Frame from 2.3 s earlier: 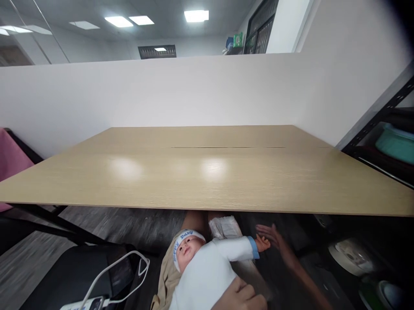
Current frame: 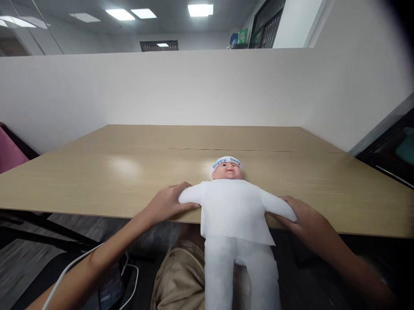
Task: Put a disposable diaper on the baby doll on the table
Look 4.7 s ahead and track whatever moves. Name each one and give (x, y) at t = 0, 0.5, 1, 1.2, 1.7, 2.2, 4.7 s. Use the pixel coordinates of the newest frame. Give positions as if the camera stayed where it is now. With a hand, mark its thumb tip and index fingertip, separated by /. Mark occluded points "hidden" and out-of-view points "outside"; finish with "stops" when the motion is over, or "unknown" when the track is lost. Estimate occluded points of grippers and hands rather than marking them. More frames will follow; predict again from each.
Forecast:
baby doll in white outfit: (235, 226) (225, 186) (218, 156) (216, 148) (215, 144) stops
left hand: (199, 203)/(194, 192) (194, 176)/(186, 173) (195, 152)/(187, 150) (193, 146)/(186, 143) (187, 146)/(184, 141) (183, 146)/(181, 144) outside/(232, 304)
right hand: (274, 209)/(274, 206) (255, 180)/(254, 178) (244, 156)/(243, 152) (239, 149)/(240, 146) (240, 148)/(243, 142) (246, 148)/(247, 145) outside

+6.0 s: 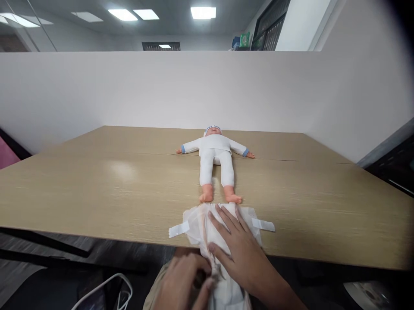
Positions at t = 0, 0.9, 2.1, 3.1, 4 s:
white disposable diaper: (221, 250) (222, 238) hidden (212, 175) (212, 175)

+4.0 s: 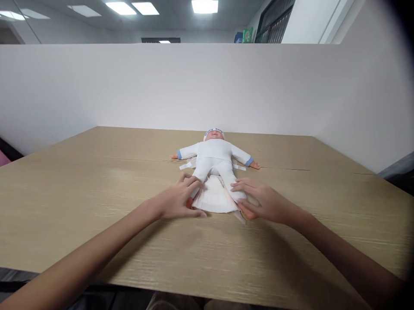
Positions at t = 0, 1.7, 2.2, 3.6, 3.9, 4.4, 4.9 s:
baby doll in white outfit: (214, 159) (216, 168) stops
white disposable diaper: (214, 191) (216, 176) (218, 182) (216, 179) (213, 179) (209, 181) (215, 181)
left hand: (204, 213)/(206, 191) (205, 157)/(201, 165) (238, 165)/(234, 164) (197, 169)/(197, 157) (186, 176)/(182, 173) (186, 166)/(177, 175) (208, 160)/(202, 169)

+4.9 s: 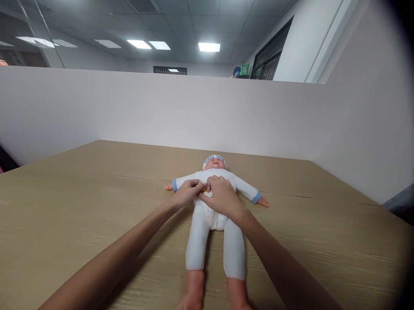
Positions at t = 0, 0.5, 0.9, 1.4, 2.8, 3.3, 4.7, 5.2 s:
left hand: (209, 184)/(202, 193) (202, 188)/(195, 186) (207, 197)/(205, 205) (214, 225)/(203, 225) (214, 219)/(207, 214) (210, 213)/(208, 214) (212, 213)/(209, 214) (208, 212)/(202, 208)
right hand: (200, 191)/(209, 192) (211, 185)/(213, 189) (219, 205)/(222, 208) (225, 228)/(229, 231) (229, 222)/(232, 223) (229, 221)/(233, 223) (227, 219)/(230, 226) (231, 221)/(233, 223)

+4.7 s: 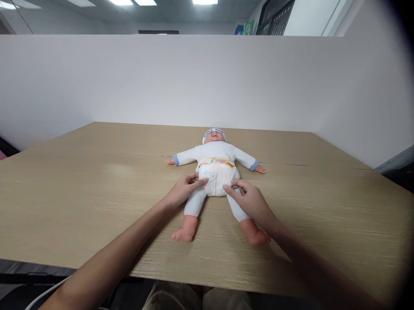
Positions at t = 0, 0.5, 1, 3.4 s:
baby doll in white outfit: (216, 164) (216, 164) (216, 164) outside
white disposable diaper: (216, 177) (216, 176) (217, 178) outside
left hand: (210, 179)/(208, 182) (207, 178)/(201, 177) (193, 165)/(190, 154) unknown
right hand: (224, 184)/(227, 190) (228, 185)/(230, 187) (243, 167)/(244, 157) outside

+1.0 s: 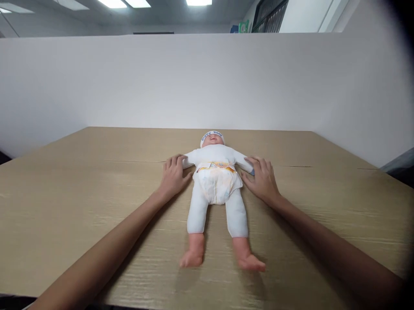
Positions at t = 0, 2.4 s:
white disposable diaper: (217, 184) outside
right hand: (244, 172)/(245, 161) outside

